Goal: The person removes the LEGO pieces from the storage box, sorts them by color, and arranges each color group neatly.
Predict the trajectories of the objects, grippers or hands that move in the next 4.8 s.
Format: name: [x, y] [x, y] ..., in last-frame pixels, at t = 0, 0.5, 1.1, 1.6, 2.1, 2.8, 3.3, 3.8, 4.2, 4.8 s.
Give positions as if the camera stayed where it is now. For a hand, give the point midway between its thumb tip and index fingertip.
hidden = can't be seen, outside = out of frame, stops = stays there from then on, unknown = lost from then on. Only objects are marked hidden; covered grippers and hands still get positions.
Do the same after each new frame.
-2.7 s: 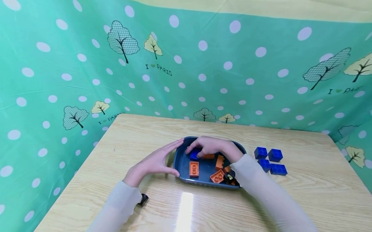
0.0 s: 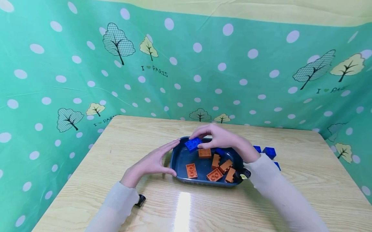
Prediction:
blue rectangular LEGO brick: [193, 144] [210, 140] [233, 138] [250, 140] [261, 140] [273, 141] [278, 142] [278, 144] [278, 146] [281, 151]
right hand: [191, 145] [210, 140] [233, 138] [252, 139] [264, 140] [276, 141] [281, 142] [280, 144] [279, 145] [282, 150]

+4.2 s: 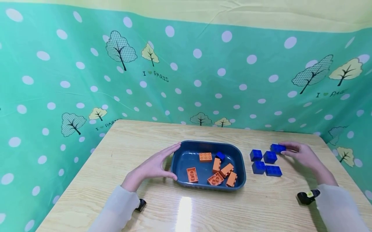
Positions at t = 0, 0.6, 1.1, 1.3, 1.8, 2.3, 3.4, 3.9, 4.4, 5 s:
blue rectangular LEGO brick: [278, 149] [281, 155] [282, 158] stops
small blue square LEGO brick: [220, 156] [220, 156] [220, 156] [220, 156] [220, 156] [220, 156] [220, 156] [213, 157] [199, 157] [195, 157]
right hand: [280, 148] [283, 154] [284, 157] [285, 154] [286, 142] [267, 130] [219, 148] [211, 156] [200, 155] [197, 158]

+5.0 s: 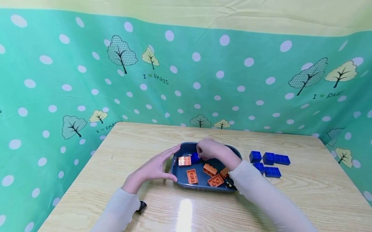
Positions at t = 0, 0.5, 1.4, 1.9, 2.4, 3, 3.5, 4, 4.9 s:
small blue square LEGO brick: [195, 158] [192, 162] [196, 166] [196, 165] [196, 166] [201, 149] [234, 146] [272, 154] [287, 169]
right hand: [197, 159] [191, 162] [195, 163] [194, 168] [194, 167] [200, 151] [235, 146] [276, 154] [291, 170]

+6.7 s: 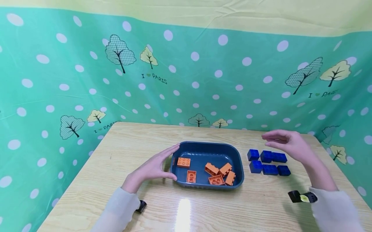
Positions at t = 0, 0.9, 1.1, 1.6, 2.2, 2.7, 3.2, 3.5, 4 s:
orange rectangular LEGO brick: [184, 162] [184, 162] [184, 162] [184, 162] [183, 162] [184, 164] [184, 163] [184, 160] [190, 157]
right hand: [264, 140] [205, 131] [191, 139] [181, 157] [180, 163] [180, 166] [180, 165] [180, 162] [186, 159]

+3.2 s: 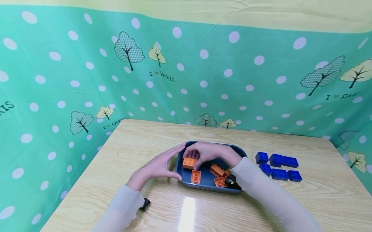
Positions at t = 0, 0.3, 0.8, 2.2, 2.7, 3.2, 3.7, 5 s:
orange rectangular LEGO brick: [189, 164] [190, 161] [196, 158] [256, 167] [274, 177] [274, 183] [272, 186] [272, 188]
right hand: [186, 165] [186, 162] [192, 159] [256, 168] [274, 178] [274, 185] [273, 187] [272, 187]

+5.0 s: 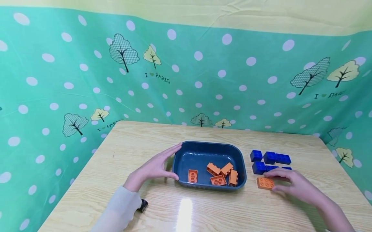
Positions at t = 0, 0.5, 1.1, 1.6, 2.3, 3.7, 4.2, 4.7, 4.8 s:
right hand: [266, 184] [269, 179] [253, 162] [214, 139] [186, 156] [186, 172] [184, 169] stops

